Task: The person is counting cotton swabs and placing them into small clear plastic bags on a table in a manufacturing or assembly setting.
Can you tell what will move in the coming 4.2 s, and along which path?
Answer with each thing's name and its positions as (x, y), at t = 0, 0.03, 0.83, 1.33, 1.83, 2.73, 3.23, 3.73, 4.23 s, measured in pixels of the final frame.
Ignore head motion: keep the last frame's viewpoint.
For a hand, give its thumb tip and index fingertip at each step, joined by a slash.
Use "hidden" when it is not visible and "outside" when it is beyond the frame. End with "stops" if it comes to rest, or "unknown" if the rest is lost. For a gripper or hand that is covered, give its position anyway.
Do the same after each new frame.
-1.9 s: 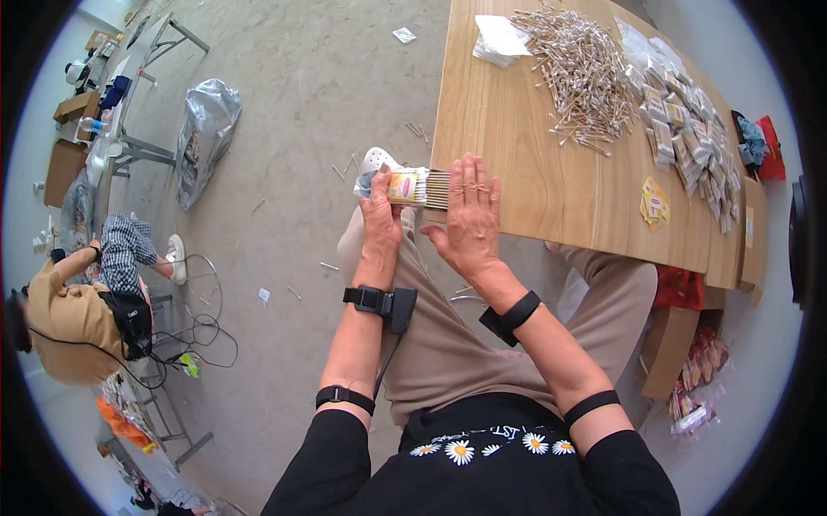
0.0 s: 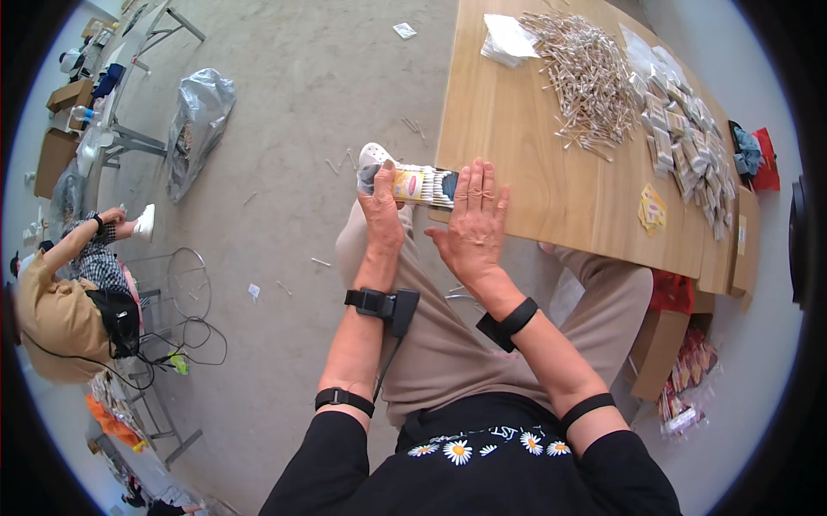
small clear plastic bag with yellow label: (407, 183) (408, 183) (404, 185) (407, 185) (402, 184) (394, 185) (396, 186) (387, 187) (316, 196)
bundle of aligned cotton swabs: (420, 186) (420, 186) (408, 185) (408, 185) (403, 184) (395, 185) (399, 186) (387, 186) (315, 196)
left hand: (385, 163)/(388, 167) (386, 163)/(389, 166) (362, 163)/(376, 167) (370, 164)/(380, 164) (356, 168)/(375, 165) (393, 171)/(399, 165) (391, 165)/(390, 164) (392, 166)/(392, 163) (304, 178)/(312, 179)
right hand: (431, 233)/(467, 170) (429, 232)/(466, 170) (420, 230)/(445, 166) (418, 226)/(443, 162) unknown

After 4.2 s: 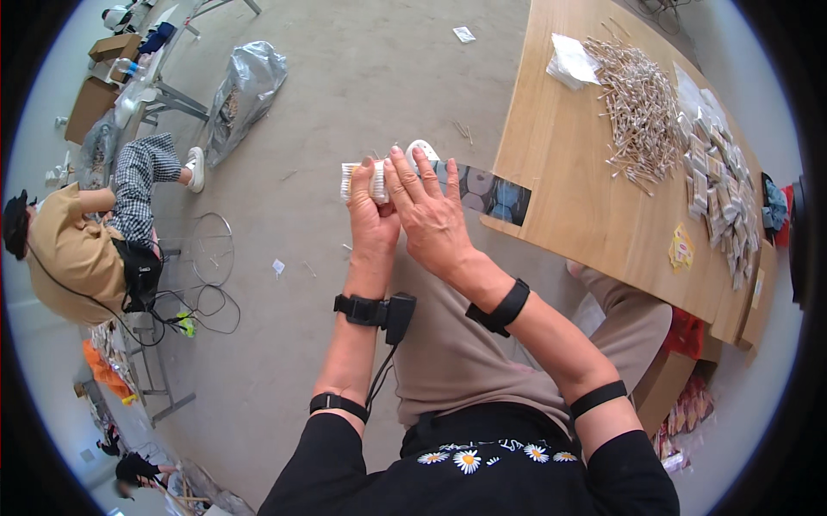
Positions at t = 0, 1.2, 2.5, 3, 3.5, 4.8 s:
small clear plastic bag with yellow label: (370, 182) (549, 266) (563, 255) (580, 262) (578, 298) (574, 311)
bundle of aligned cotton swabs: (370, 182) (549, 266) (561, 254) (576, 264) (577, 301) (573, 312)
left hand: (361, 162)/(369, 165) (556, 234)/(556, 249) (571, 235)/(571, 236) (552, 254)/(535, 203) (570, 281)/(591, 255) (583, 300)/(604, 278)
right hand: (407, 209)/(394, 166) (585, 276)/(585, 284) (581, 275)/(575, 278) (606, 275)/(606, 277) (596, 293)/(599, 297) (554, 331)/(557, 320)

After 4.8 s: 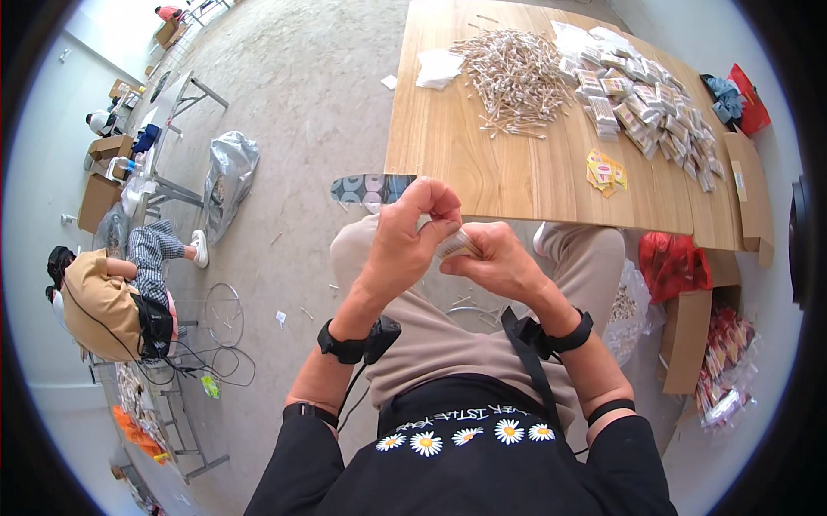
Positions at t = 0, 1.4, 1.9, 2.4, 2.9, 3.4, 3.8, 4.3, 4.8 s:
small clear plastic bag with yellow label: (451, 241) (465, 231) (457, 235) (453, 241) (464, 209) (468, 233) (499, 208) (509, 197) (518, 188)
bundle of aligned cotton swabs: (451, 243) (465, 234) (457, 236) (453, 242) (464, 210) (468, 235) (499, 210) hidden hidden
left hand: (450, 227)/(454, 200) (432, 231)/(430, 206) (435, 224)/(433, 197) (443, 229)/(443, 199) (463, 238)/(456, 207) (464, 251)/(456, 238) (455, 243)/(452, 227) (458, 251)/(457, 240) (475, 233)/(470, 216)
right hand: (446, 268)/(450, 258) (457, 256)/(457, 247) (450, 260)/(450, 252) (446, 262)/(447, 253) (451, 220)/(450, 203) (464, 208)/(475, 210) (505, 186)/(513, 193) (510, 136)/(519, 143) (509, 156)/(522, 162)

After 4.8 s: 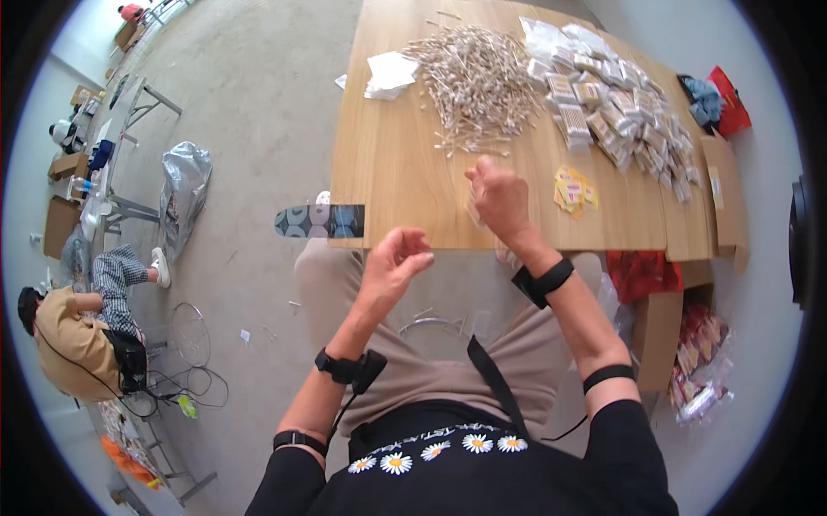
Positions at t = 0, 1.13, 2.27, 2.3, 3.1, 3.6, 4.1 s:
small clear plastic bag with yellow label: (476, 213) (455, 293) (448, 300) (448, 300) (463, 311) (468, 286) hidden
bundle of aligned cotton swabs: hidden (455, 295) (448, 301) (448, 301) (461, 313) hidden hidden
left hand: (429, 265)/(423, 245) (437, 284)/(439, 270) (426, 286)/(429, 272) (427, 286)/(430, 272) (442, 298)/(443, 287) (404, 287)/(404, 277) (321, 279)/(318, 281)
right hand: (465, 177)/(480, 184) (468, 257)/(476, 254) (467, 268)/(475, 265) (465, 272)/(474, 267) (438, 285)/(422, 246) (454, 259)/(464, 261) (455, 193)/(468, 192)

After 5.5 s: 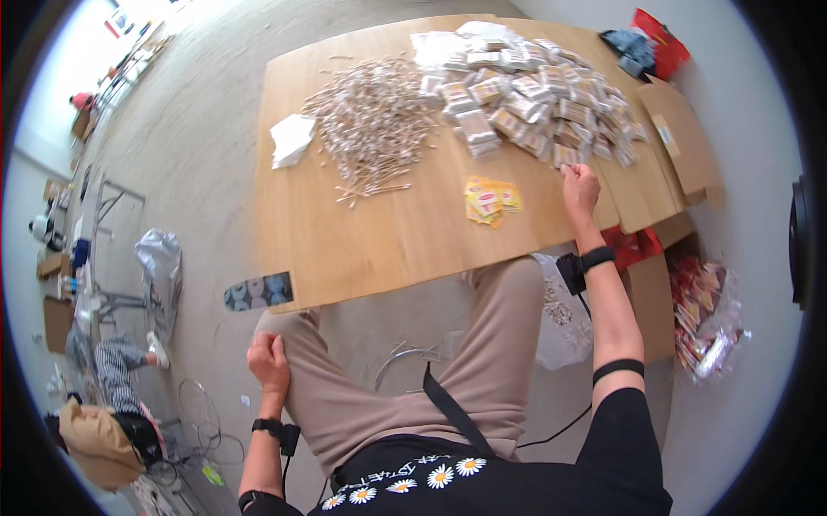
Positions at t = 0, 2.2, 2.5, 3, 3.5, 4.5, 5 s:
left hand: (275, 340)/(274, 343) (388, 303)/(362, 253) (390, 304)/(365, 252) unknown
right hand: (567, 168)/(572, 173) (362, 238)/(358, 232) (370, 225)/(371, 221) (358, 198)/(361, 198) (369, 232)/(368, 230) (377, 199)/(376, 193) (383, 211)/(385, 213)

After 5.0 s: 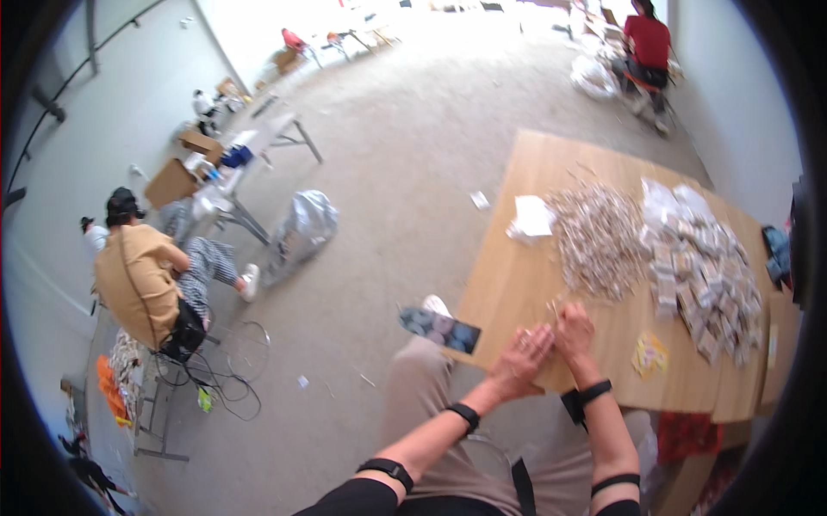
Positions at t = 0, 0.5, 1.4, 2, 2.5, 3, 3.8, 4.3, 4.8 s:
small bunch of cotton swabs: (536, 335) (536, 335) (537, 336) (537, 333) (534, 334) (535, 335) (537, 338) (539, 351) (533, 361)
left hand: (540, 394)/(552, 337) (541, 392)/(552, 334) (535, 389)/(544, 328) stops
right hand: (562, 317)/(562, 319) (559, 319)/(562, 318) (556, 331)/(556, 329) (645, 340)/(658, 343) (644, 346)/(654, 347) (581, 305)/(582, 300) (580, 284)/(588, 265) (556, 216)/(559, 196) (558, 201)/(563, 194)

